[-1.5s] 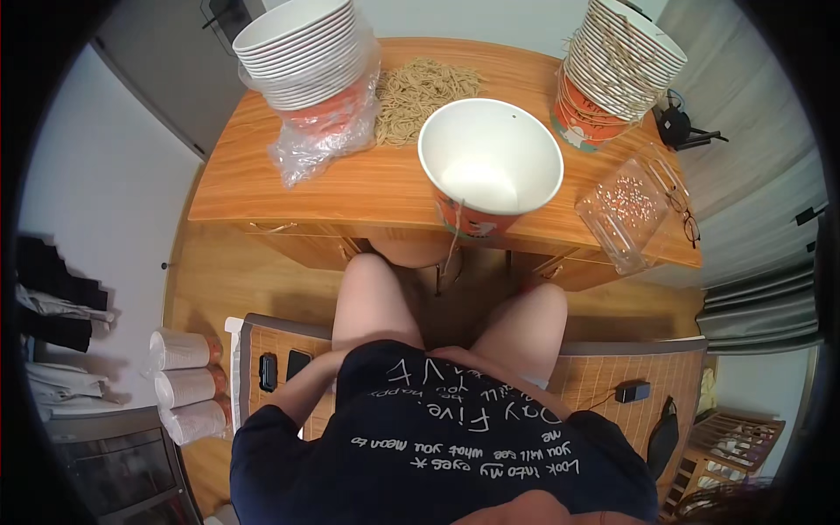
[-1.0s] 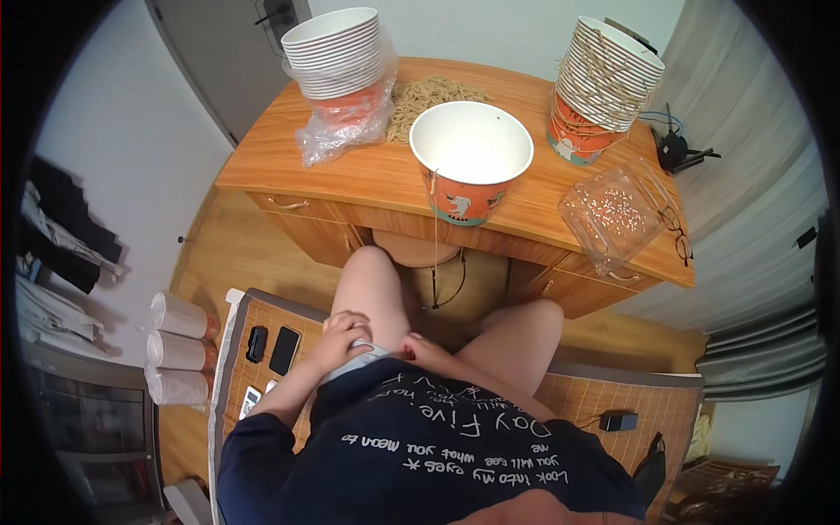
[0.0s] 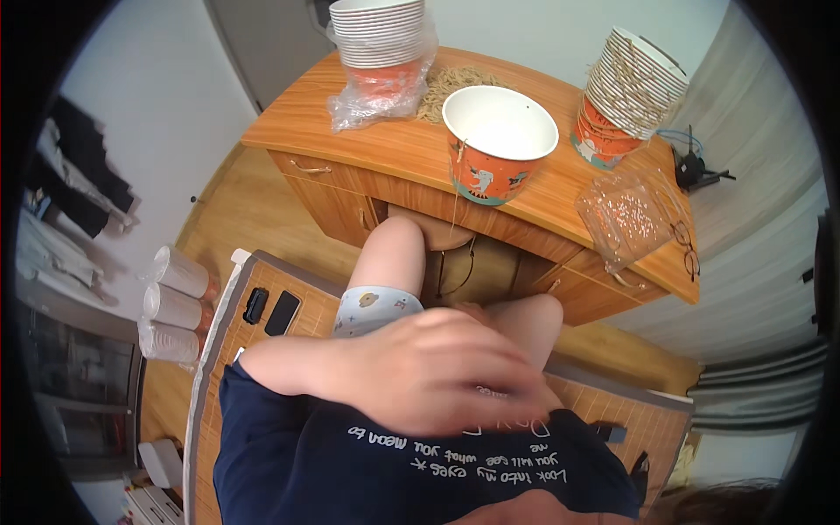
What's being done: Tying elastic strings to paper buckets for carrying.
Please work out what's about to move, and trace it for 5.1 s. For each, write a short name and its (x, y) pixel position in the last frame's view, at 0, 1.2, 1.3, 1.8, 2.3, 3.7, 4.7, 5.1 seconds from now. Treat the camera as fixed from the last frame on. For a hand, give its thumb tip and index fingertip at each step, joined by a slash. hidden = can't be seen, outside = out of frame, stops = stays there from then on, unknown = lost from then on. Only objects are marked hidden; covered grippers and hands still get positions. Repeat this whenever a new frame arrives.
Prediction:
orange paper bucket: (497, 142) (497, 142) (497, 142) (497, 142) (497, 142) (511, 140) (490, 183) (508, 118)
tan elastic string: (455, 197) (455, 197) (455, 197) (455, 197) (455, 197) (464, 210) (546, 166) (561, 139)
left hand: (491, 417)/(528, 408) (299, 370)/(319, 374) (305, 369)/(328, 368) (317, 364)/(336, 366) (339, 340)/(350, 340) (481, 215)/(461, 127) (442, 161)/(457, 127) (450, 203)/(446, 225)
right hand: (444, 326)/(450, 322) (446, 431)/(442, 421) (458, 440)/(453, 428) (473, 414)/(464, 408) (461, 421)/(453, 409) (436, 241)/(435, 233) (585, 213)/(563, 215) (546, 169)/(534, 167)

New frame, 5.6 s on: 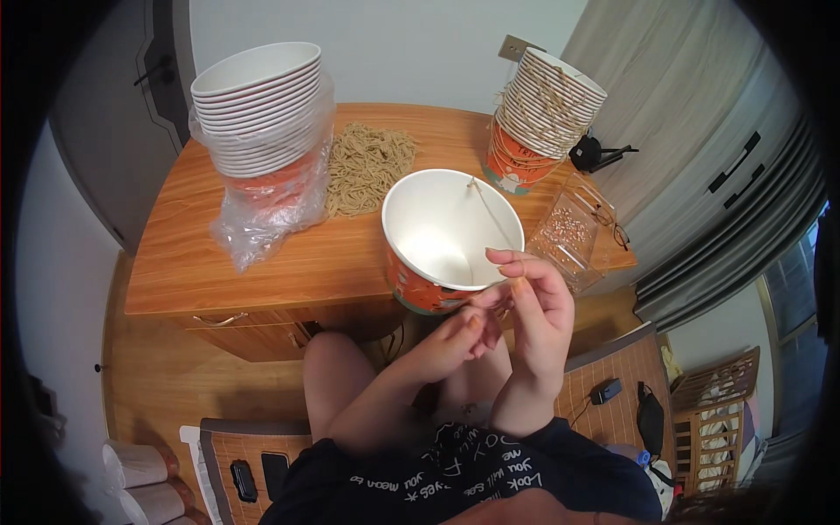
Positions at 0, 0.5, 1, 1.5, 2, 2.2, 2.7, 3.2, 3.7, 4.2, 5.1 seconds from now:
orange paper bucket: (450, 239) (450, 239) (450, 239) (450, 239) (450, 239) (425, 217) (418, 216) (425, 218) (427, 214) (433, 214) (432, 220)
tan elastic string: (497, 226) (514, 269) (496, 250) (475, 241) (468, 224) (454, 276) (446, 202) (448, 202) (447, 193) (456, 186) (477, 224)
left hand: (481, 312)/(507, 320) (437, 301)/(463, 315) (455, 315)/(454, 311) (422, 315)/(425, 301) (407, 315)/(407, 307) (395, 294)/(391, 292) (411, 281)/(403, 280) (415, 282)/(406, 279) (427, 276)/(415, 275) (441, 283)/(418, 280) (440, 295)/(434, 290)
right hand: (519, 278)/(504, 266) (535, 303)/(521, 303) (465, 320)/(495, 277) (451, 320)/(450, 287) (425, 307)/(417, 278) (454, 259)/(456, 224) (448, 246)/(447, 212) (451, 246)/(445, 216) (443, 251)/(421, 233) (444, 259)/(439, 237) (464, 271)/(490, 239)

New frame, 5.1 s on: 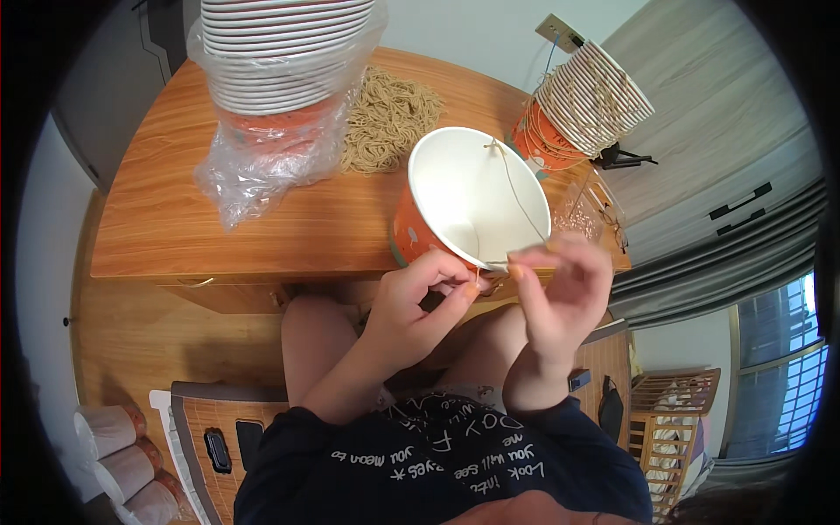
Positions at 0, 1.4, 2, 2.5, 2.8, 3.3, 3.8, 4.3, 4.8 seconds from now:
tan elastic string: (530, 220) (523, 248) (526, 245) (507, 232) stops
left hand: (472, 287)/(465, 280) (474, 289)/(480, 276) (477, 291)/(481, 277) (461, 279)/(459, 268) (464, 277)/(460, 267) (461, 285)/(457, 273) (459, 287)/(457, 276) (454, 284)/(453, 277) (463, 284)/(458, 275)
right hand: (507, 268)/(545, 242) (468, 310)/(506, 293) (495, 293)/(538, 290) (485, 273)/(520, 266) (493, 274)/(525, 282) (477, 275)/(496, 281) (478, 275)/(502, 292) (477, 275)/(519, 293) (488, 276)/(523, 290)

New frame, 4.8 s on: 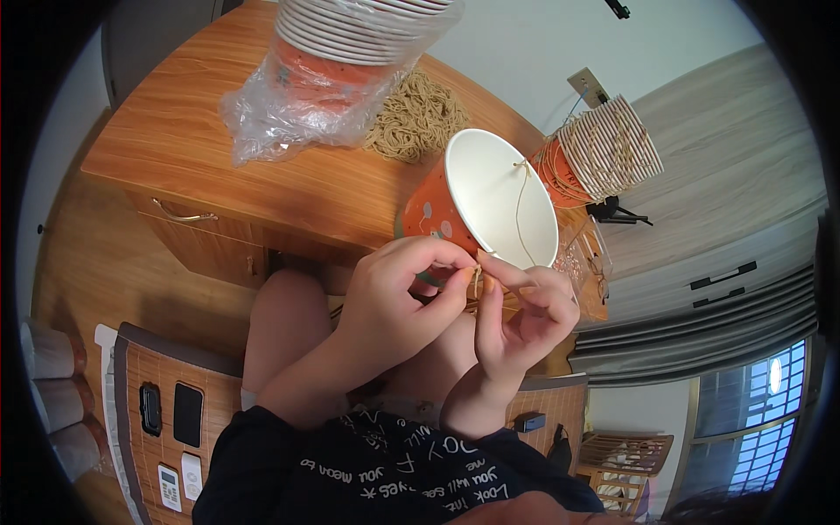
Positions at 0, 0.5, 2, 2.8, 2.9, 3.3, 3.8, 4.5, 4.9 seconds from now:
orange paper bucket: (484, 199) (483, 202) (490, 212) (489, 208) (489, 208) (490, 209) (498, 208) (510, 231) (595, 176)
tan elastic string: (521, 238) (522, 245) (533, 266) (533, 265) (533, 266) (524, 260) (510, 260) (530, 246) (615, 250)
left hand: (465, 276)/(463, 266) (464, 281)/(463, 273) (471, 283)/(470, 289) (473, 284)/(474, 286) (475, 283)/(475, 285) (468, 302)/(472, 296) (464, 264)/(462, 259) (466, 294)/(475, 284) (521, 226)/(560, 230)
right hand: (489, 277)/(526, 292) (491, 282)/(535, 292) (462, 301)/(505, 293) (469, 302)/(519, 293) (472, 303)/(519, 293) (461, 309)/(508, 294) (475, 315)/(498, 319) (496, 313)/(508, 301) (508, 316)/(553, 298)

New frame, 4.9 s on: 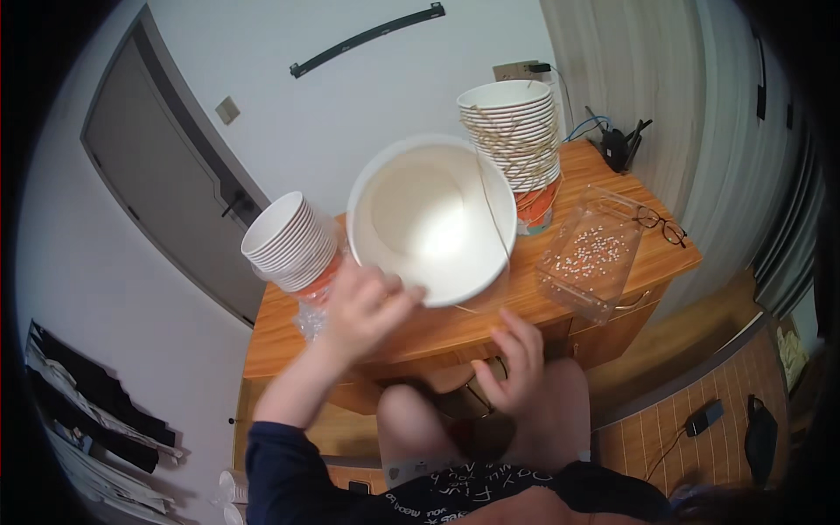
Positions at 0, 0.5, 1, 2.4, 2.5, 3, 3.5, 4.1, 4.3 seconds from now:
orange paper bucket: (432, 223) (475, 41) (467, 37) (509, 99) (510, 101) (513, 100) (507, 91) stops
tan elastic string: (503, 249) (547, 44) (522, 23) (566, 86) (566, 86) (566, 86) (566, 86) hidden hidden
left hand: (404, 307)/(418, 293) (455, 64)/(452, 56) (447, 59)/(439, 52) (548, 74)/(538, 100) (551, 82)/(542, 99) (549, 84)/(542, 86) (384, 186)/(386, 169) (276, 243)/(275, 242) (271, 236)/(267, 234)
right hand: (478, 360)/(494, 328) (489, 332)/(489, 327) (486, 355)/(482, 345) (476, 355)/(474, 345) (475, 355)/(474, 345) (478, 357)/(474, 345) (482, 354)/(477, 345) (487, 347)/(489, 336) (490, 347)/(490, 338)

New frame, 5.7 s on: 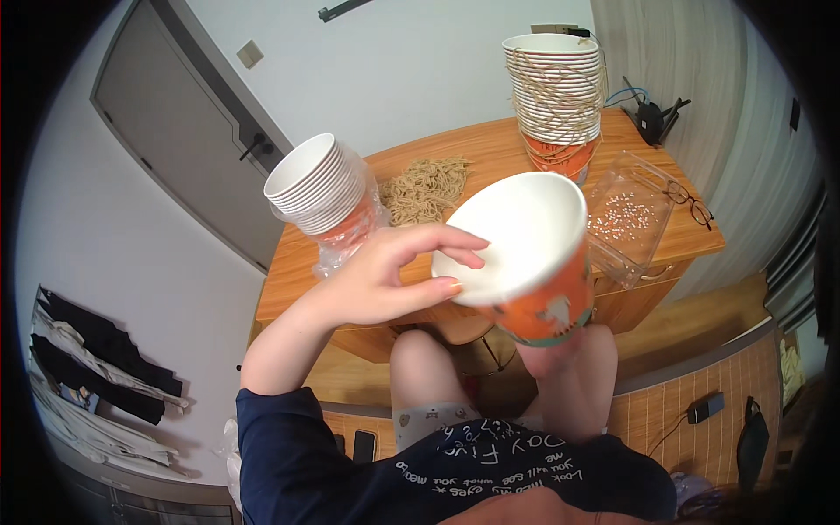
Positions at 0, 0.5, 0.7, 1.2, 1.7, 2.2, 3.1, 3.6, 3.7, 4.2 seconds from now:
orange paper bucket: (520, 256) (526, 306) (504, 318) (506, 326) (513, 310) (540, 311) (543, 292) (539, 273) stops
left hand: (458, 286)/(478, 245) (446, 240)/(456, 203) (472, 249)/(480, 239) (478, 252)/(484, 242) (484, 241)/(487, 236) (480, 229)/(489, 236) (492, 214)/(505, 228) (495, 204)/(509, 218) (493, 202)/(508, 217) (507, 216)/(515, 221)
right hand: (586, 320)/(541, 264) (582, 320)/(538, 267) (574, 319)/(533, 267) (575, 323)/(538, 272) (571, 322)/(539, 270) (561, 318)/(536, 267) (538, 312)/(529, 264) (522, 304)/(527, 260) (518, 312)/(525, 269) (568, 304)/(544, 274)

